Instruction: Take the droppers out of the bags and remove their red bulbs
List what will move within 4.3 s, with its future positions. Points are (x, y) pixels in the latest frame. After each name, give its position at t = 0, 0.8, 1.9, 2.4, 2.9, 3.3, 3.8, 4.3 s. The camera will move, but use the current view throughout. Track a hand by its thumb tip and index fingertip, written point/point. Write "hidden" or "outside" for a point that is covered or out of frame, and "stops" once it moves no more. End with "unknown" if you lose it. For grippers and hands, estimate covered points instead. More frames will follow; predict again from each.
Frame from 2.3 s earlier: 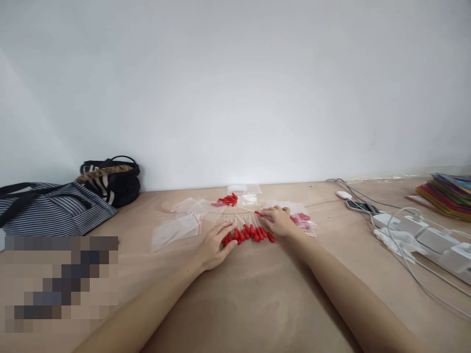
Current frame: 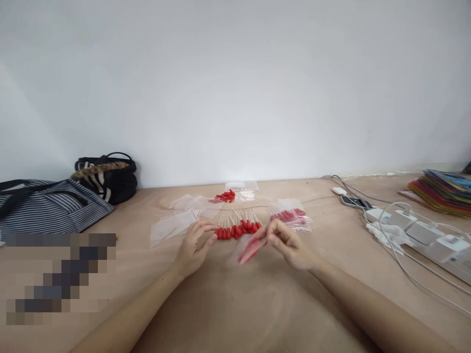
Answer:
clear zip bag for droppers: (249, 248) (235, 272) (224, 276) (221, 279) (225, 300) stops
left hand: (215, 237)/(219, 232) (233, 269)/(241, 259) (249, 263)/(253, 263) (245, 256)/(246, 262) (243, 255)/(246, 266) (247, 259)/(247, 266) (244, 259)/(247, 272) (249, 262)/(250, 269)
right hand: (270, 235)/(271, 239) (259, 266)/(260, 267) (263, 271)/(265, 271) (256, 273)/(257, 273) (256, 269)/(253, 274) (257, 269)/(256, 275) stops

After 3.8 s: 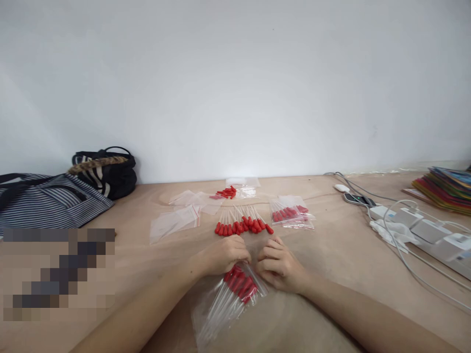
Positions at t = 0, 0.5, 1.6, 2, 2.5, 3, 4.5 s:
clear zip bag for droppers: (226, 300) (228, 299) (236, 275) (236, 267) (235, 266) (235, 265) (238, 264)
bunch of red-bulb droppers: hidden hidden hidden hidden (245, 272) (247, 271) (273, 222)
left hand: (245, 256)/(248, 269) (250, 259)/(251, 266) (241, 294)/(244, 247) (231, 281)/(243, 252) (232, 279)/(243, 256) unknown
right hand: (257, 267)/(258, 273) (260, 266)/(260, 274) (263, 258)/(263, 264) (263, 259)/(258, 264) (253, 284)/(259, 267) (255, 283)/(256, 269) (270, 222)/(275, 226)

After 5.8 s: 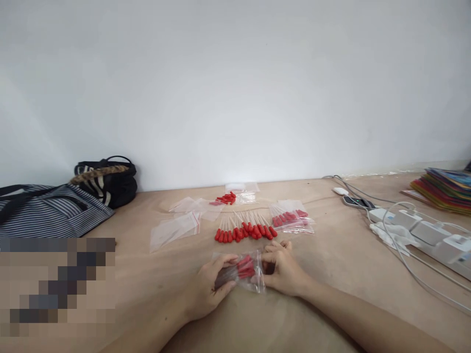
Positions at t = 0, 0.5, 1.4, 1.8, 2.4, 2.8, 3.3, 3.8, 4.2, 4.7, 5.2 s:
clear zip bag for droppers: (238, 272) (237, 272) (241, 272) (241, 273) (240, 273) (238, 272) (238, 272) (231, 269) (222, 290) (220, 295) (178, 220)
bunch of red-bulb droppers: (243, 272) (248, 272) (281, 260) (287, 219) (270, 226) (270, 226) (270, 226) (270, 226) hidden hidden hidden
red-bulb dropper: (242, 262) (242, 262) (242, 262) (242, 262) (242, 262) (244, 265) (267, 257) (282, 219) (274, 224) stops
left hand: (231, 282)/(237, 260) (231, 282)/(239, 262) (232, 279)/(239, 273) (231, 279)/(240, 273) (231, 284)/(239, 274) (232, 284)/(242, 271) (230, 284)/(237, 268) (209, 284)/(207, 259) (193, 284)/(191, 268) (203, 281)/(198, 275) (167, 223)/(159, 221)
right hand: (251, 276)/(256, 275) (250, 284)/(253, 276) (278, 268)/(276, 269) (283, 219)/(282, 221) (266, 239)/(265, 243) (250, 270)/(252, 269) (271, 255)/(274, 254) (281, 219)/(286, 222) (271, 225)/(273, 229) (289, 216)/(297, 216) (291, 213)/(294, 219)

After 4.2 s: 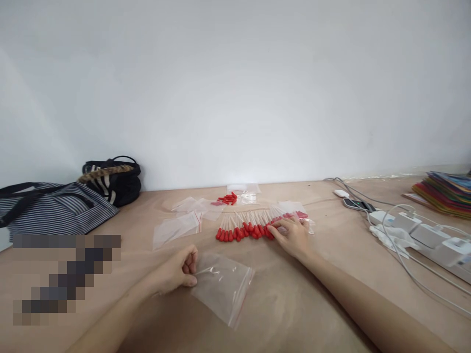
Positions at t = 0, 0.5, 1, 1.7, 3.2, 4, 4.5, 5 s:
clear zip bag for droppers: (222, 286) (221, 291) (181, 218) (176, 227) stops
clear zip bag for droppers: (289, 212) (289, 212) (289, 216) (277, 221) (220, 271) (219, 280) (220, 281) (218, 284)
left hand: (194, 281)/(193, 266) (205, 279)/(199, 272) (170, 222)/(162, 219) (224, 244)/(227, 233) (250, 302)/(247, 247) (245, 259)/(243, 269) (241, 258)/(246, 271) (241, 259)/(246, 272)
right hand: (271, 225)/(273, 229) (289, 217)/(298, 217) (292, 214)/(295, 220) (291, 217)/(291, 222) (246, 271)/(246, 274) (251, 269)/(251, 275) (250, 271)/(253, 277) (250, 275)/(250, 280)

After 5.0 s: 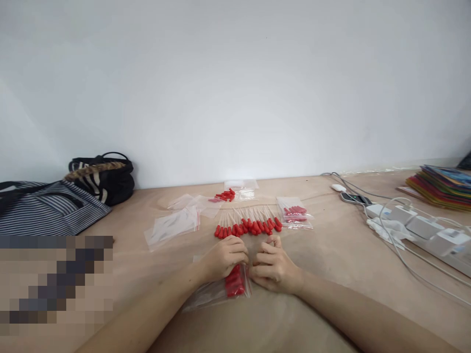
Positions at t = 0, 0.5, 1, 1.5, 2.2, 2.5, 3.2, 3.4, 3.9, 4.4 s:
clear zip bag for droppers: (219, 285) (220, 284) (220, 285) (232, 274) (237, 269) stops
bunch of red-bulb droppers: hidden hidden hidden hidden hidden hidden (247, 268) (248, 267) (254, 265) (285, 226)
left hand: (241, 256)/(246, 269) (246, 261)/(248, 272) (244, 260)/(243, 273) (228, 303)/(232, 252) (233, 283)/(239, 256) (235, 282)/(240, 262) (236, 283)/(241, 266) (236, 281)/(241, 266) (236, 281)/(242, 268) (231, 279)/(238, 265)
right hand: (250, 271)/(250, 276) (252, 269)/(256, 275) (253, 263)/(253, 273) (258, 265)/(250, 268) (253, 289)/(253, 268) (253, 284)/(259, 269) (250, 277)/(254, 264) (247, 281)/(250, 264) (253, 276)/(250, 268) (295, 223)/(294, 224)

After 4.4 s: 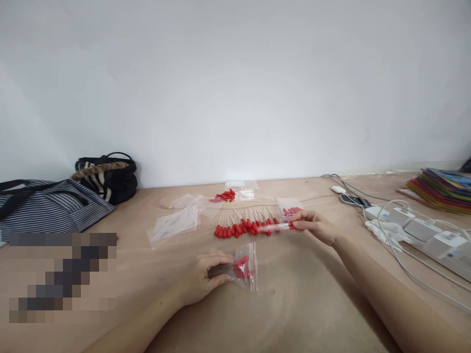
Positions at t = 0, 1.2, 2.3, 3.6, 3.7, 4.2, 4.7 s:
bunch of red-bulb droppers: (240, 263) (240, 263) (254, 264) (284, 226) stops
red-bulb dropper: (240, 274) (240, 274) (240, 274) (240, 274) (240, 274) (242, 269) (258, 256)
left hand: (230, 278)/(237, 264) (230, 271)/(236, 263) (230, 271)/(236, 265) (229, 272)/(235, 266) (230, 271)/(236, 266) (230, 270)/(236, 262) (221, 273)/(219, 246)
right hand: (293, 224)/(292, 225) (247, 265)/(246, 261) (251, 275)/(249, 265) (281, 219)/(282, 230) (284, 219)/(284, 226) (245, 267)/(246, 269) (265, 255)/(267, 256)

